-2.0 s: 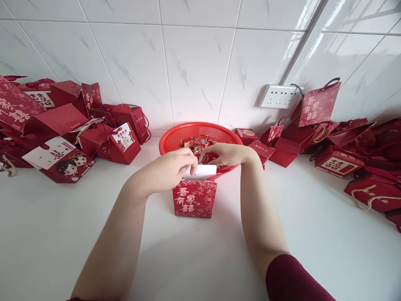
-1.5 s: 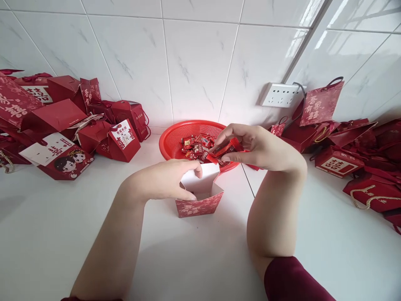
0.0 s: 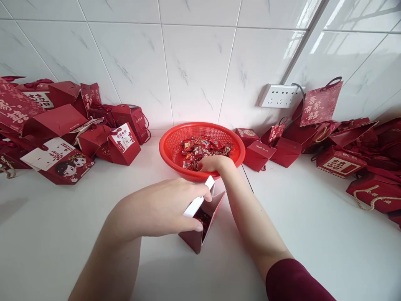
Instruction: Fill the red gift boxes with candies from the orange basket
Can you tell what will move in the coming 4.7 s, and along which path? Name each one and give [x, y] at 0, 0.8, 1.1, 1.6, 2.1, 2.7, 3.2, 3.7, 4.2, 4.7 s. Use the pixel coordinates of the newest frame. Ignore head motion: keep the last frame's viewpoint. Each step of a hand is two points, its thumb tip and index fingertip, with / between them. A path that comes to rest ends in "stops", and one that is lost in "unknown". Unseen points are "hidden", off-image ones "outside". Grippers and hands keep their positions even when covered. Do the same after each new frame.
red floral gift box: [202, 219] [203, 218] [202, 218] [199, 213] [196, 190] [193, 190] [193, 190] [193, 190] [193, 190] [193, 203]
red candy packet with round label: hidden hidden hidden [207, 164] [215, 147] [198, 148] [186, 136] [185, 162] [174, 163] [192, 201]
red candy packet with round label: hidden hidden hidden hidden hidden hidden hidden [204, 152] [205, 159] [185, 205]
left hand: [203, 227]/[210, 219] [203, 224]/[210, 216] [202, 223]/[209, 215] [192, 197]/[191, 213] [209, 166]/[208, 164] [191, 143]/[189, 148] [191, 135]/[194, 134] [194, 158]/[193, 162] [191, 160]/[190, 166] [189, 191]/[193, 203]
right hand: [203, 174]/[202, 177] [200, 176]/[204, 179] [192, 172]/[198, 177] [206, 168]/[199, 167] [216, 143]/[215, 141] [202, 143]/[207, 148] [199, 145]/[202, 146] [201, 154]/[196, 150] [213, 162]/[211, 167] unknown

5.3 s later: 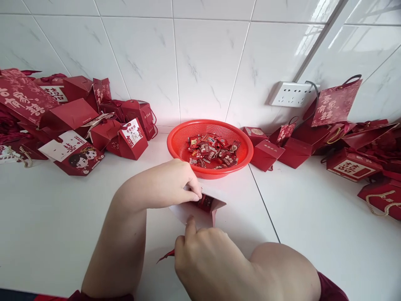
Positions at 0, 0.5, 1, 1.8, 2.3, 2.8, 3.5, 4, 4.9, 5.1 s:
red floral gift box: [202, 209] [200, 201] [216, 204] [227, 216] [224, 210] [212, 196] [200, 186] [199, 190] [212, 193] [213, 193]
red candy packet with round label: [168, 255] [220, 197] [236, 152] [237, 157] [300, 160] [230, 170] hidden hidden hidden hidden
left hand: [195, 197]/[184, 210] [193, 189]/[192, 201] [205, 207]/[206, 212] [213, 223]/[224, 219] [218, 202]/[222, 207] [202, 173]/[208, 179] [193, 164]/[198, 164] [192, 185]/[198, 166] [202, 180]/[190, 176] [202, 181]/[191, 179]
right hand: [189, 266]/[179, 259] [237, 195]/[225, 202] [249, 148]/[245, 155] [253, 152]/[258, 164] [289, 134]/[283, 141] [248, 155]/[237, 163] [215, 164]/[201, 168] [213, 164]/[211, 158] [218, 170]/[230, 176] [221, 168]/[230, 178]

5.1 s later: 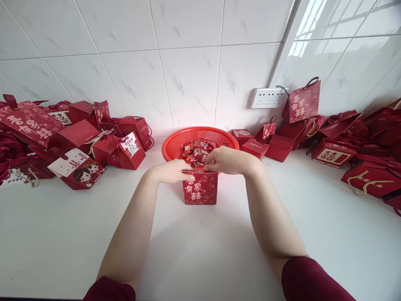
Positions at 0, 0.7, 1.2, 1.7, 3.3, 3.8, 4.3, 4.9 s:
red floral gift box: [200, 186] [200, 187] [200, 187] [200, 172] [152, 144] [151, 137] stops
left hand: [193, 179]/[183, 178] [194, 175]/[186, 179] [198, 171]/[200, 173] [193, 147]/[190, 151] [153, 141]/[147, 141] [151, 134]/[146, 134] [153, 142]/[144, 136] [198, 171]/[191, 177]
right hand: [207, 166]/[215, 173] [207, 169]/[210, 176] [207, 167]/[209, 173] [197, 148]/[208, 156] [189, 174]/[189, 174] [188, 173]/[189, 174] [187, 173]/[188, 173] [208, 160]/[214, 164]

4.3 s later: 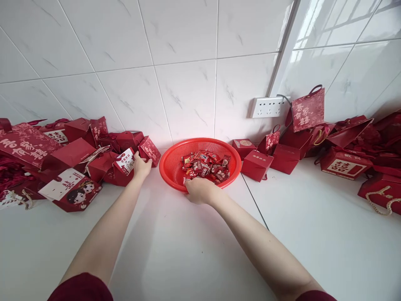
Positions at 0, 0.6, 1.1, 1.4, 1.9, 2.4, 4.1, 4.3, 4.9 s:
red gift box with gold emblem and rounded flaps: [285, 159] [285, 159] [285, 159] [285, 159] [290, 157] [298, 163] [190, 251] [199, 254] [192, 254]
orange plastic basket of candies: [200, 165] [204, 171] [204, 168] [205, 166] [204, 165] [203, 163] [205, 171] stops
left hand: [152, 158]/[143, 151] [198, 194]/[192, 200] [194, 186]/[187, 190] [192, 180]/[186, 186] [190, 178]/[187, 185] [190, 177]/[186, 184] unknown
right hand: [187, 194]/[189, 193] [209, 184]/[216, 186] [258, 161]/[265, 150] [255, 169]/[263, 157] [278, 154]/[282, 144] [281, 185]/[277, 183] [203, 252]/[212, 239] [209, 225]/[207, 220] [204, 229]/[205, 225]

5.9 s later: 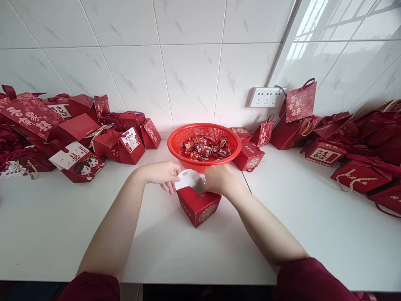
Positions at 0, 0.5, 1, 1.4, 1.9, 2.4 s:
red gift box with gold emblem and rounded flaps: [199, 201] [196, 203] [197, 202] [188, 202] [189, 197] [188, 194]
left hand: [183, 184]/[180, 180] [184, 181]/[182, 182] [190, 185]/[185, 190] [180, 186]/[177, 188] [181, 181]/[180, 184] [185, 182]/[187, 177]
right hand: [205, 188]/[209, 185] [208, 186]/[206, 188] [204, 183]/[205, 186] [187, 181]/[188, 186] [204, 207]/[202, 201] [202, 206]/[205, 202]

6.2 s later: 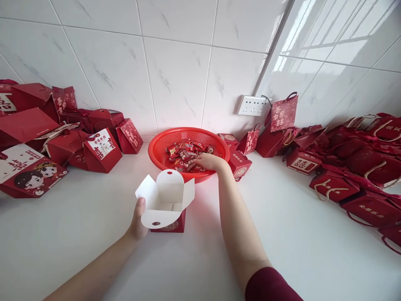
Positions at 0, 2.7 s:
right hand: [193, 161]/[195, 169] [188, 172]/[181, 172]

